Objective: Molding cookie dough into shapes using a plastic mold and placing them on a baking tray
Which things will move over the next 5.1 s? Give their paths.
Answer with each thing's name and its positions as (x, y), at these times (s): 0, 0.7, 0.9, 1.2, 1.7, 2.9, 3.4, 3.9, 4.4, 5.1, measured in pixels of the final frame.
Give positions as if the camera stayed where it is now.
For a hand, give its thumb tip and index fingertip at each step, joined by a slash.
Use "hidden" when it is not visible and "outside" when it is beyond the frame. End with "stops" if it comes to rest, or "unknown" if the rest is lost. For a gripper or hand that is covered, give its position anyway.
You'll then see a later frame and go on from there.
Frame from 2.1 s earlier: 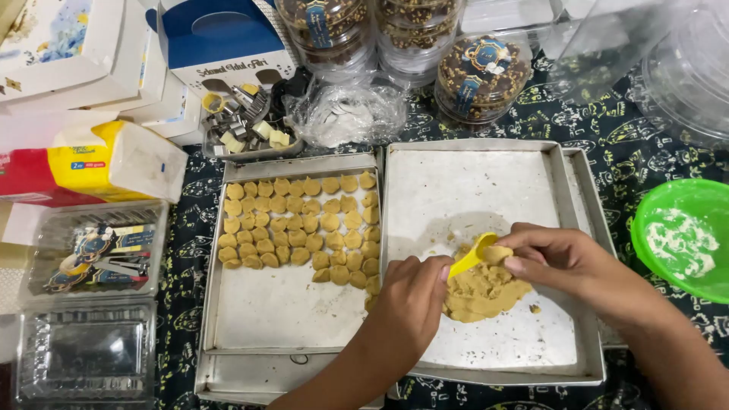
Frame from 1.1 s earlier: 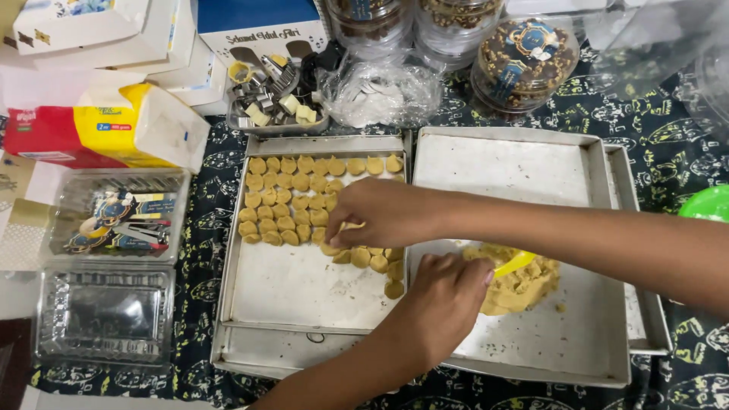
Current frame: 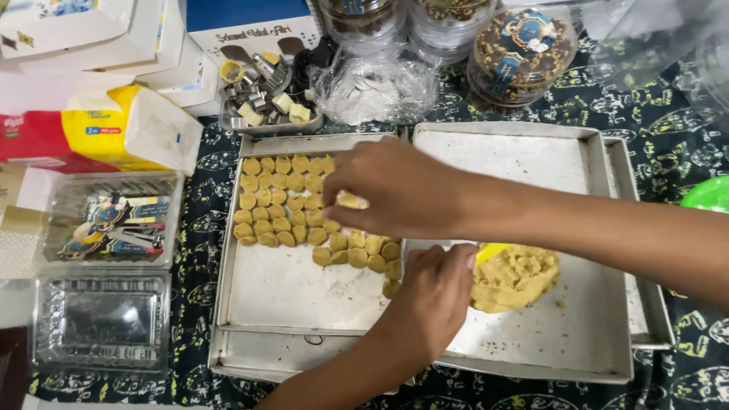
yellow plastic measuring spoon: (487, 253) (492, 240) (495, 238) (516, 229) (566, 234) (504, 247) (509, 260) (486, 256) stops
left hand: (466, 271)/(477, 261) (481, 261)/(469, 255) (487, 258)/(474, 275) (508, 250)/(494, 270) (548, 260)/(536, 275) (494, 266)/(494, 246) (495, 272)/(502, 252) (473, 261)/(471, 269) stops
right hand: (324, 216)/(329, 213) (576, 307)/(575, 263) (553, 339)/(556, 287) (588, 376)/(575, 308) (597, 349)/(614, 292) (626, 359)/(652, 305) (601, 312)/(619, 233) (557, 271)/(555, 239) (545, 268)/(544, 243) (544, 267)/(541, 244)

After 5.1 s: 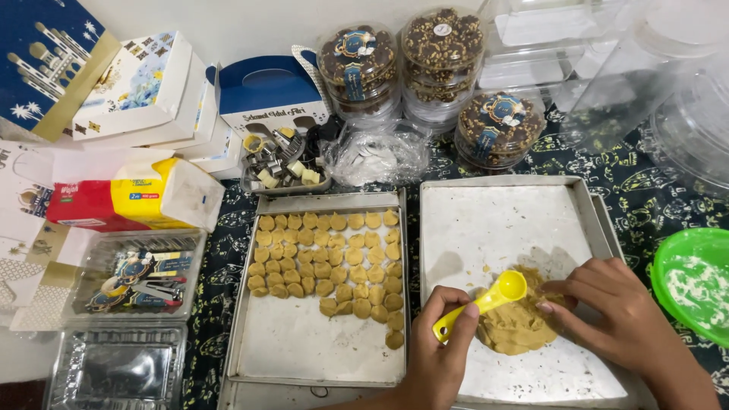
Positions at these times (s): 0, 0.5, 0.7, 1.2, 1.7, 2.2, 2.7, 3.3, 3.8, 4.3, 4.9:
right hand: (544, 313)/(539, 291) (544, 315)/(541, 294) (542, 313)/(540, 294) (546, 307)/(544, 291) (549, 304)/(545, 292) (546, 302)/(543, 291) (548, 302)/(544, 290) (545, 298)/(539, 285) (546, 296)/(542, 285) (543, 294)/(540, 281) (540, 299)/(538, 286)

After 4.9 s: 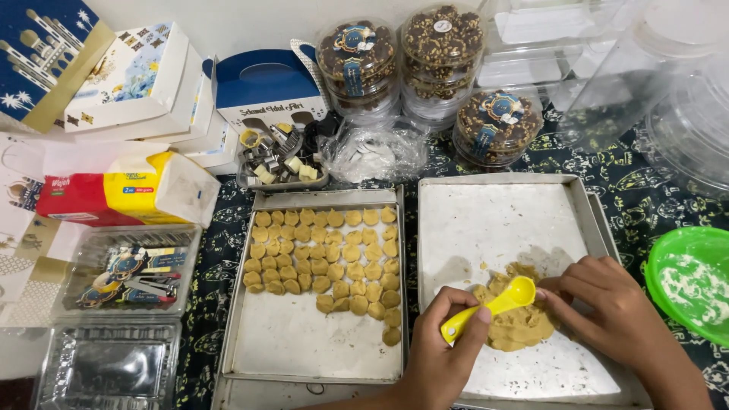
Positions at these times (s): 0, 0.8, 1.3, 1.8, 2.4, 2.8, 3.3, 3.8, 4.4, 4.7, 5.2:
yellow plastic measuring spoon: (497, 305) (501, 325) (497, 338) (491, 325) (498, 328) (495, 326) (493, 324) (492, 324) (493, 326) (490, 325) (488, 323)
left hand: (486, 312)/(481, 314) (498, 319)/(481, 325) (488, 313)/(465, 326) (479, 308)/(486, 317) (495, 322)/(500, 327) (475, 307)/(498, 331) (467, 312)/(496, 319) (466, 300)/(492, 321) (472, 303)/(489, 322) (465, 302)/(486, 318) (459, 297)/(483, 319)

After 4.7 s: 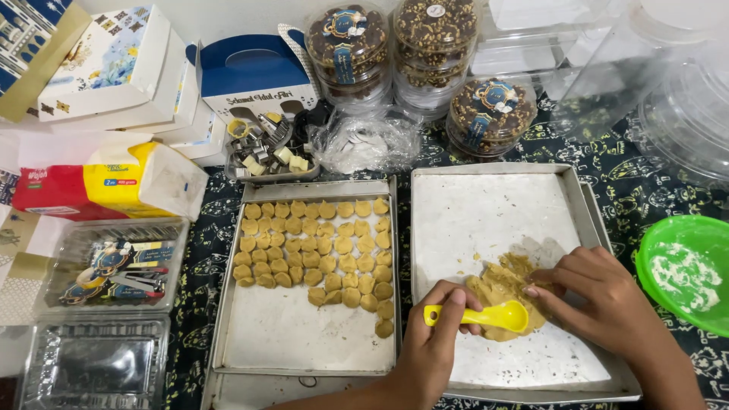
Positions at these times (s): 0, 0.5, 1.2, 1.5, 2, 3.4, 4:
right hand: (530, 298)/(530, 280) (531, 297)/(530, 282) (532, 298)/(527, 276) (557, 285)/(565, 245) unknown

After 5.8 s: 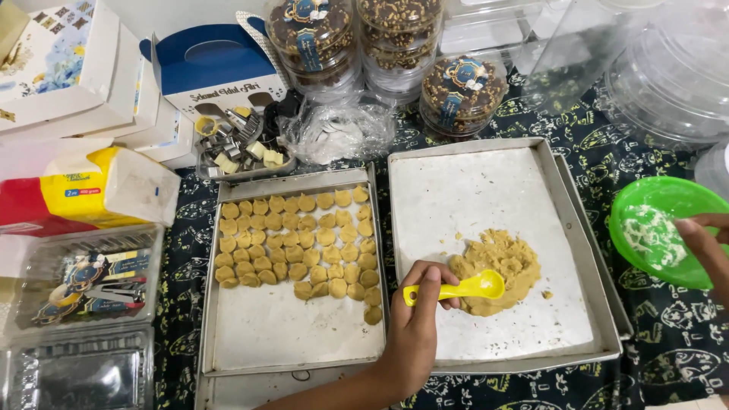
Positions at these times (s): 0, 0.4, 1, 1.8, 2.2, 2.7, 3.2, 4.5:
right hand: (680, 222)/(687, 230) (671, 227)/(675, 223) (635, 238)/(640, 220) (654, 211)/(656, 212) (520, 294)/(507, 278) (506, 289)/(503, 276) (538, 268)/(527, 234) (533, 292)/(527, 263)

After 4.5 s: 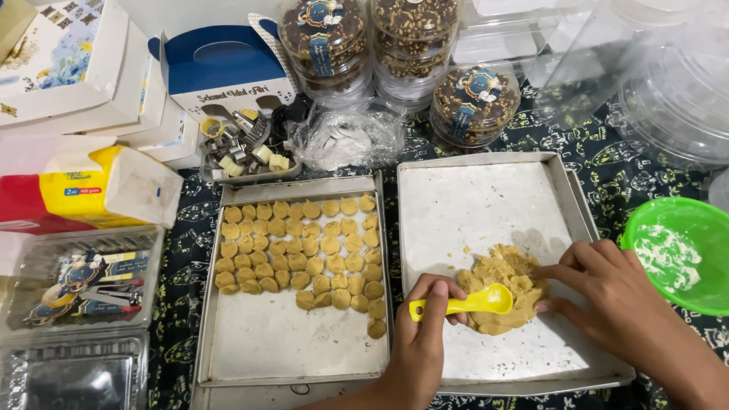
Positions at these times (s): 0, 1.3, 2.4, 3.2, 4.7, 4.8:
right hand: (539, 309)/(533, 278) (545, 303)/(545, 273) (546, 302)/(543, 280) (547, 300)/(551, 280) (550, 302)/(551, 285) (551, 302)/(552, 288)

